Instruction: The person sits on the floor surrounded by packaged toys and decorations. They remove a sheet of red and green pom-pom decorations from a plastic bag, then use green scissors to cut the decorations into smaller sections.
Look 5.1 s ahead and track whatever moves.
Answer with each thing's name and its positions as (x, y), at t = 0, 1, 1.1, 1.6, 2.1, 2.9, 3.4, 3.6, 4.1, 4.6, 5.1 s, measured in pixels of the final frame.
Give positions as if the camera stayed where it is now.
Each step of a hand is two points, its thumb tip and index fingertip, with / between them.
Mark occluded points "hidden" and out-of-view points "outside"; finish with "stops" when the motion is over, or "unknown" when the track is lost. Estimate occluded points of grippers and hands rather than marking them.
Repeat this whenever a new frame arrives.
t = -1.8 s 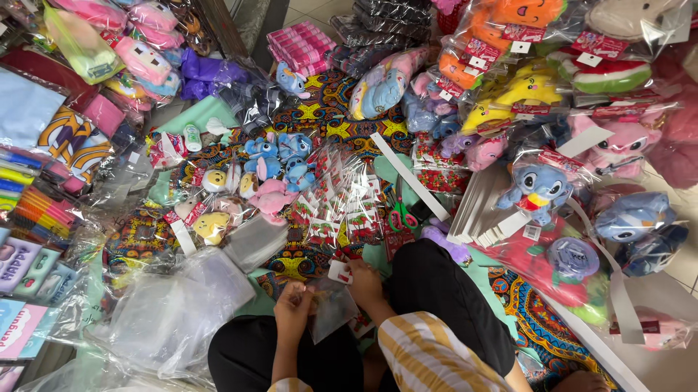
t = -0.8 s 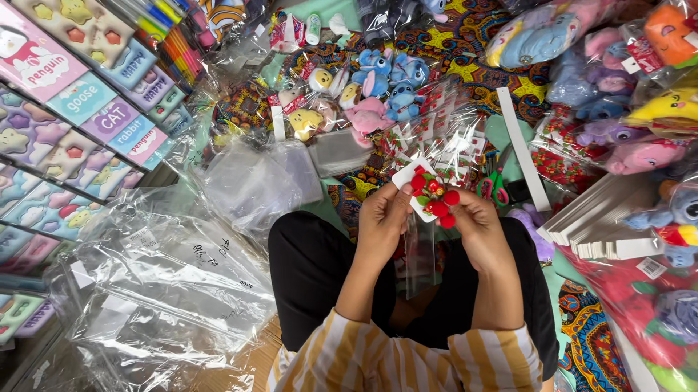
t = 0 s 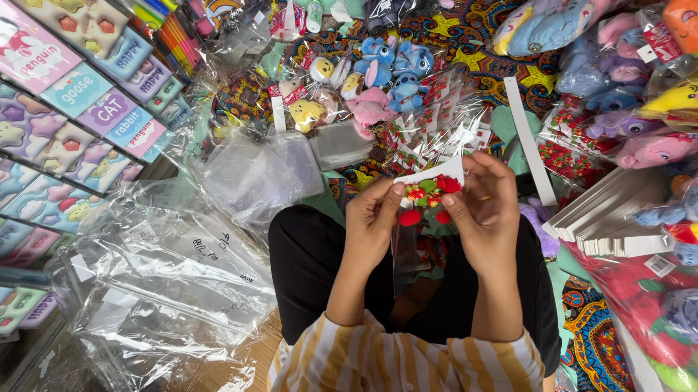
white card of red and green pom-pom decorations: (429, 192) (415, 181) (415, 183) (409, 182) (425, 207) (433, 196) (419, 192) (418, 193) (430, 201) (434, 205) (438, 262)
small clear plastic bag: (417, 250) (407, 249) (404, 247) (404, 244) (406, 255) (422, 256) (417, 252) (419, 253) (418, 258) (415, 259) (406, 253)
left hand: (397, 184)/(410, 197) (381, 186)/(398, 191) (380, 187)/(397, 188) (378, 185)/(395, 193) (401, 193)/(415, 208) (413, 199)/(414, 225) (397, 196)/(409, 217) (396, 195)/(409, 214) (405, 203)/(419, 215) (435, 223)/(422, 218) (422, 249)/(415, 251)
right hand: (445, 195)/(477, 158) (426, 203)/(442, 195) (419, 205)/(438, 197) (423, 199)/(419, 202) (441, 196)/(446, 182) (448, 187)/(447, 183) (439, 187)/(442, 174) (440, 187)/(448, 180) (449, 192)/(462, 164) (438, 225)/(444, 185) (443, 270)/(438, 250)

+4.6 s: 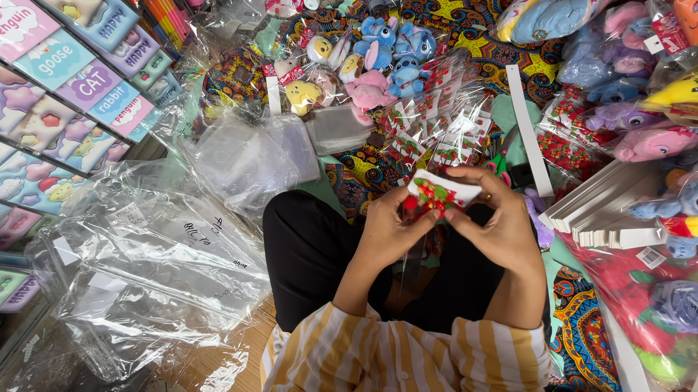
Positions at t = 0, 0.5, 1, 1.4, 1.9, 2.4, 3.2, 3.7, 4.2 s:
white card of red and green pom-pom decorations: (438, 194) (442, 252) (448, 214) (469, 190) (469, 193) (467, 195) (463, 209) (457, 188) (449, 178)
small clear plastic bag: (418, 248) (409, 242) (406, 236) (433, 235) (435, 239) (431, 240) (436, 244) (453, 228) (451, 222)
left hand: (439, 212)/(426, 206) (425, 238)/(418, 240) (419, 212)/(416, 215) (452, 243)/(448, 237) (451, 244)/(448, 239) (450, 241)/(445, 236) (456, 217)/(448, 183) (447, 198)/(453, 192) (442, 184)/(446, 189)
right hand: (442, 214)/(450, 173) (447, 260)/(442, 240) (452, 221)/(447, 202) (477, 191)/(490, 167) (477, 195)/(494, 170) (476, 196)/(487, 173) (463, 209)/(472, 188) (480, 183)/(489, 171) (473, 177)/(473, 166)

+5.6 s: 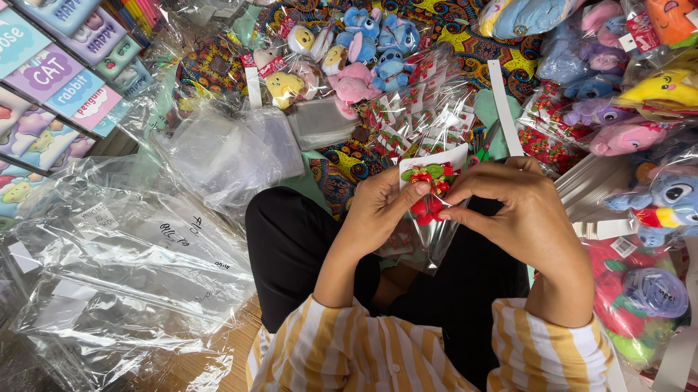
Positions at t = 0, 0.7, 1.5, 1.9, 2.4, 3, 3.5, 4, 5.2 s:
white card of red and green pom-pom decorations: (432, 179) (429, 186) (424, 185) (421, 188) (419, 191) (405, 192) (411, 205) (426, 172) (519, 89)
small clear plastic bag: (429, 220) (423, 232) (420, 219) (415, 220) (411, 226) (405, 216) (411, 223) (424, 188) (521, 92)
left hand: (425, 186)/(434, 181) (427, 194)/(430, 184) (427, 201)/(422, 179) (425, 198)/(423, 179) (423, 198)/(425, 182) (416, 191)/(416, 188) (428, 184)/(435, 164) (420, 178)/(423, 165) (344, 155)/(352, 144)
right hand: (438, 216)/(449, 209) (462, 172)/(463, 155) (454, 168)/(457, 167) (444, 198)/(445, 173) (450, 193)/(438, 177) (445, 182)/(438, 182) (427, 216)/(426, 192) (451, 179)/(456, 165) (536, 105)/(537, 100)

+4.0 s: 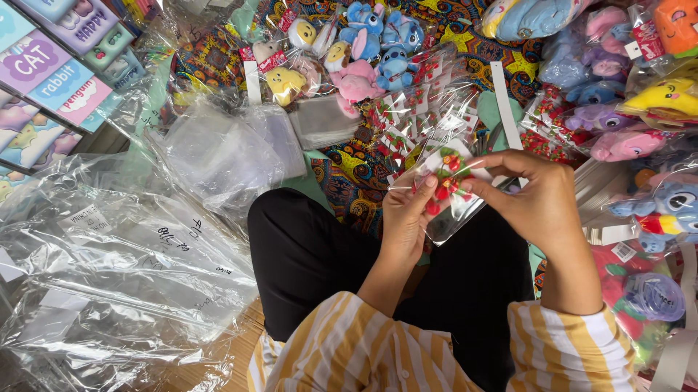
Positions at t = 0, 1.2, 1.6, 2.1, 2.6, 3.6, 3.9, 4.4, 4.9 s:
white card of red and green pom-pom decorations: (448, 176) (520, 93) (501, 106) (502, 100) stops
small clear plastic bag: (446, 194) (523, 97) (500, 108) (501, 103) stops
white card of red and green pom-pom decorations: hidden (411, 198) (411, 198) (398, 190) (416, 165) (468, 222) (449, 196) (492, 193) (482, 209)
small clear plastic bag: hidden (331, 133) (329, 132) (374, 214) (392, 269) (447, 287) (437, 262) (431, 249) (426, 261)
left hand: (434, 181)/(435, 167) (344, 152)/(352, 142) (341, 145)/(341, 140) (358, 206)/(357, 198) (378, 242)/(369, 249) (458, 212)/(451, 222) (435, 191)/(436, 202) (436, 218)/(424, 231) (472, 207)/(460, 219)
right hand: (467, 183)/(473, 168) (534, 106)/(535, 101) (504, 120)/(518, 109) (394, 190)/(404, 170) (409, 180)/(427, 155) (504, 213)/(490, 232) (477, 225)/(491, 199) (544, 184)/(547, 180) (497, 216)/(495, 182)

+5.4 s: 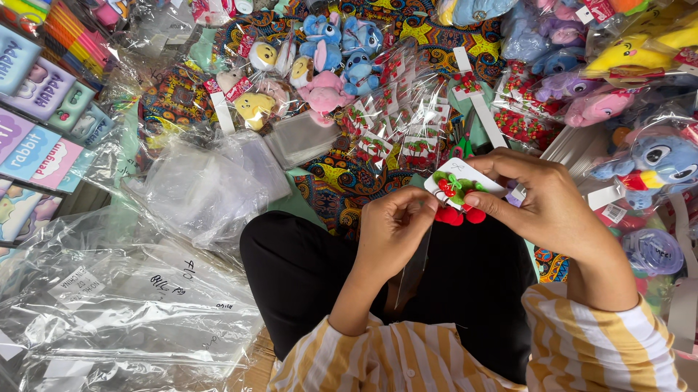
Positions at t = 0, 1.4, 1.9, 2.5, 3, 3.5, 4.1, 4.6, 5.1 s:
white card of red and green pom-pom decorations: (459, 191) (467, 289) (490, 293) (541, 138) (503, 154) (515, 149) (511, 201) (506, 206) (490, 203)
small clear plastic bag: (414, 261) (430, 274) (460, 255) (457, 237) (455, 227) (459, 231) (472, 237) (491, 230) (490, 218)
left hand: (434, 201)/(439, 211) (430, 254)/(419, 256) (442, 228)/(433, 236) (477, 219)/(470, 215) (472, 215)/(463, 211) (469, 207)/(459, 208) (487, 224)/(475, 222) (493, 213)/(487, 182) (474, 193)/(475, 192)
right hand: (466, 201)/(459, 171) (470, 299)/(446, 270) (500, 300)/(471, 277) (558, 158)/(575, 110) (513, 172)/(517, 130) (524, 162)/(526, 116) (509, 205)/(483, 174) (502, 219)/(495, 181) (492, 191)/(497, 185)

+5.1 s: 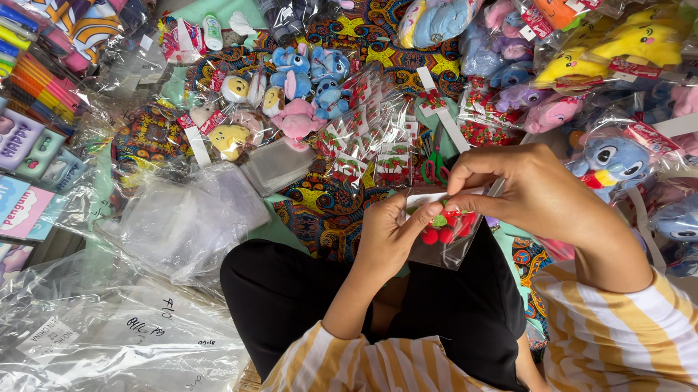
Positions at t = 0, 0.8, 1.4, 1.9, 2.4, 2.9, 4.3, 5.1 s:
white card of red and green pom-pom decorations: (445, 217) (413, 191) (389, 202) (338, 182) (393, 156) stops
small clear plastic bag: (442, 232) (412, 202) (388, 212) (339, 186) (392, 160) stops
left hand: (436, 207)/(439, 206) (411, 204)/(409, 195) (404, 206)/(405, 196) (309, 226)/(285, 217) (290, 237)/(289, 236) (293, 225)/(293, 224) stops
right hand: (450, 204)/(453, 198) (441, 177)/(442, 168) (417, 201)/(410, 188) (363, 181)/(355, 175) (390, 141)/(386, 132) (484, 159)/(483, 149) (493, 182)/(493, 178) (483, 108)/(481, 112)

